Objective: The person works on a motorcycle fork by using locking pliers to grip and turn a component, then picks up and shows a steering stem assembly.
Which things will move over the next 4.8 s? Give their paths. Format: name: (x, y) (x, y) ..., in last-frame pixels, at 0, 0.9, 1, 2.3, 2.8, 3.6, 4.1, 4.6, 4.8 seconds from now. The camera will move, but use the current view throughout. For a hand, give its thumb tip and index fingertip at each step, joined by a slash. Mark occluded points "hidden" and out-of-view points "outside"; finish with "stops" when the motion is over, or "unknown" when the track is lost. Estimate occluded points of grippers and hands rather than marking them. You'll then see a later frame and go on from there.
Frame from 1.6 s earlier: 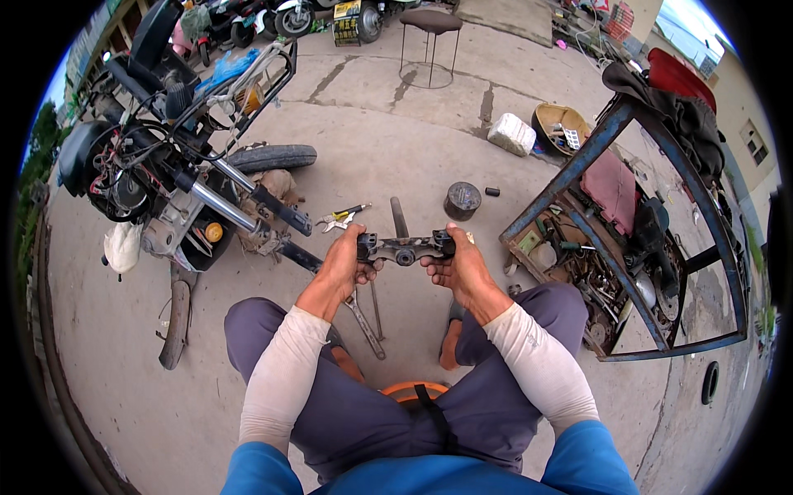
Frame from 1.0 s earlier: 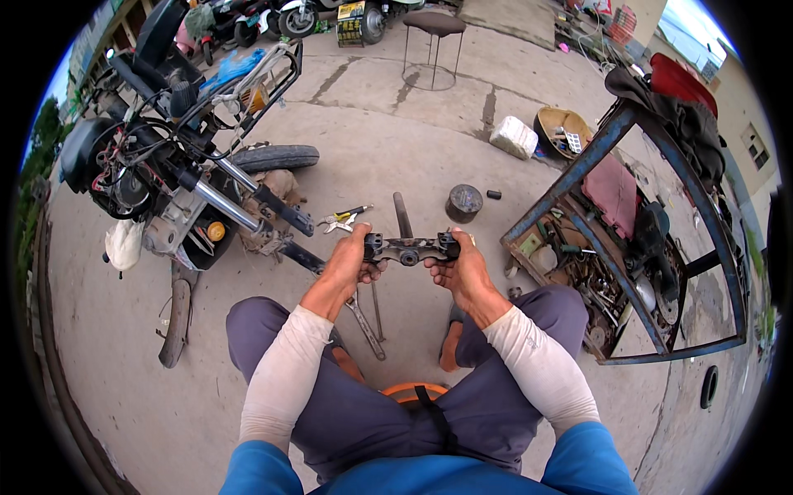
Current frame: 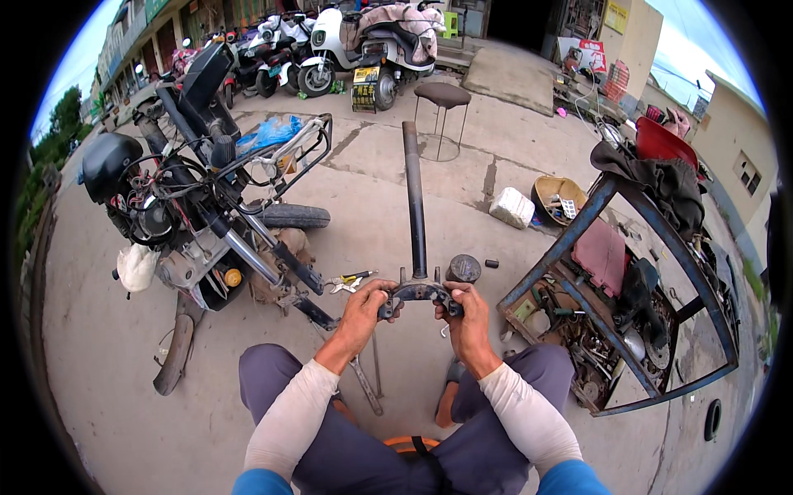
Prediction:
left hand: (382, 295)/(398, 289) (385, 298)/(400, 288) (385, 297)/(400, 287) (381, 300)/(396, 286) (381, 299)/(395, 286) (376, 292)/(390, 286) (365, 288)/(386, 285) stops
right hand: (456, 292)/(445, 287) (460, 298)/(450, 287) (460, 298)/(450, 287) (462, 303)/(453, 286) (460, 305)/(451, 288) (454, 309)/(447, 291) (462, 291)/(444, 285) stops

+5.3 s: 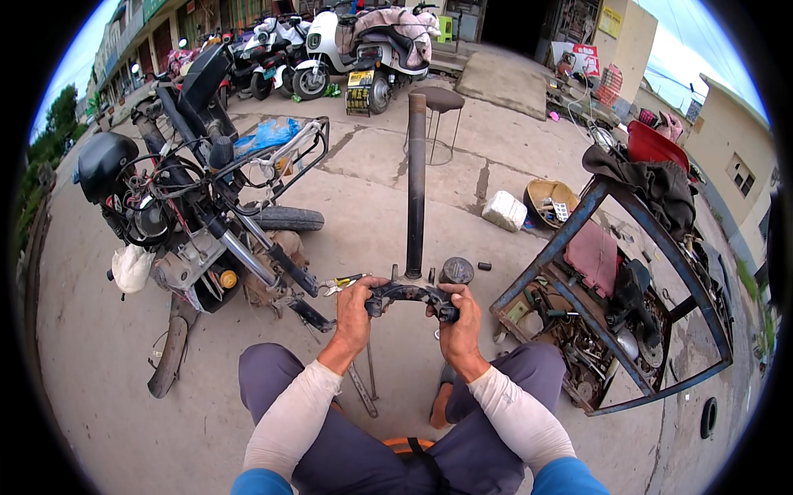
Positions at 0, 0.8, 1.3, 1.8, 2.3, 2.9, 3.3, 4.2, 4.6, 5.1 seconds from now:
steering stem with fork clamp: (414, 250) (409, 267) (410, 268) (406, 284) (392, 310) (385, 356) (396, 317) (480, 330) stops
left hand: (366, 291)/(385, 286) (365, 290)/(385, 296) (368, 290)/(386, 296) (376, 297)/(390, 308) (393, 323)/(390, 336) (386, 375)/(369, 375) (361, 357)/(346, 350) (352, 273)/(383, 287) (341, 283)/(366, 292) (349, 295)/(369, 300)
right hand: (457, 296)/(440, 289) (451, 297)/(431, 299) (454, 297)/(432, 299) (456, 300)/(437, 308) (439, 310)/(442, 313) (412, 342)/(423, 332) (389, 345)/(394, 335) (366, 335)/(377, 300) (348, 337)/(358, 305) (364, 350)/(370, 328)

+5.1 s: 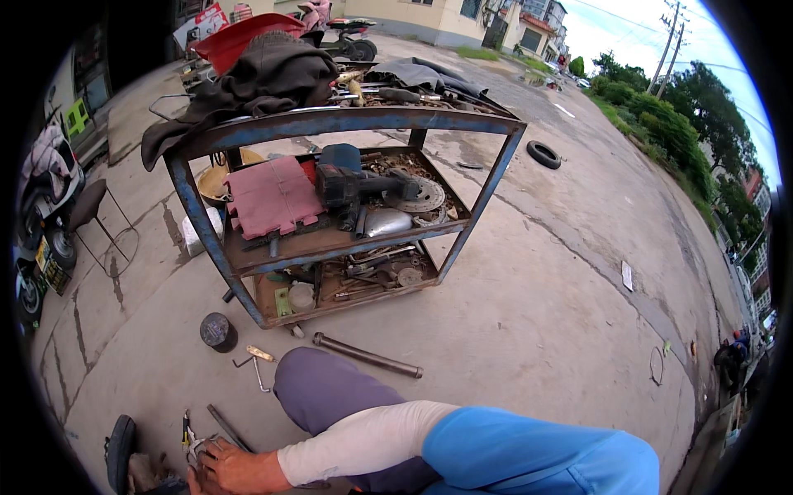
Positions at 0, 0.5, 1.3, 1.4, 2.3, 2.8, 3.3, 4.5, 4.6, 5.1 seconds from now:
left hand: (190, 468)/(200, 451) (206, 475)/(206, 460) outside/(159, 471) (163, 493)/(159, 465) (202, 348)/(214, 331) (201, 327)/(215, 314) (200, 326)/(213, 314) (171, 434)/(167, 411) (170, 468)/(167, 438) outside
right hand: (243, 492)/(222, 476) (245, 493)/(223, 480) outside/(183, 481) (195, 491)/(183, 476) (220, 292)/(208, 298) (221, 282)/(208, 284) (226, 273)/(210, 277) (166, 409)/(164, 409) (173, 455)/(164, 443) unknown

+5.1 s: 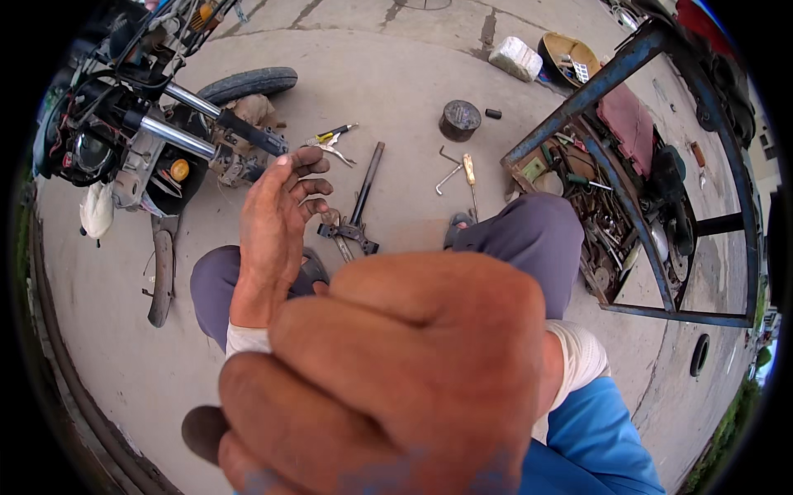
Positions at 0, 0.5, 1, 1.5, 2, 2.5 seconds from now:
left hand: (284, 159)/(318, 157) (280, 167)/(314, 166) (300, 164)/(331, 170) (367, 278)/(365, 260) (382, 338)/(385, 313) (331, 315)/(341, 317)
right hand: (269, 402)/(323, 385) outside (247, 485)/(278, 493) (406, 162)/(412, 162) (396, 217)/(403, 219) (397, 250)/(404, 268)

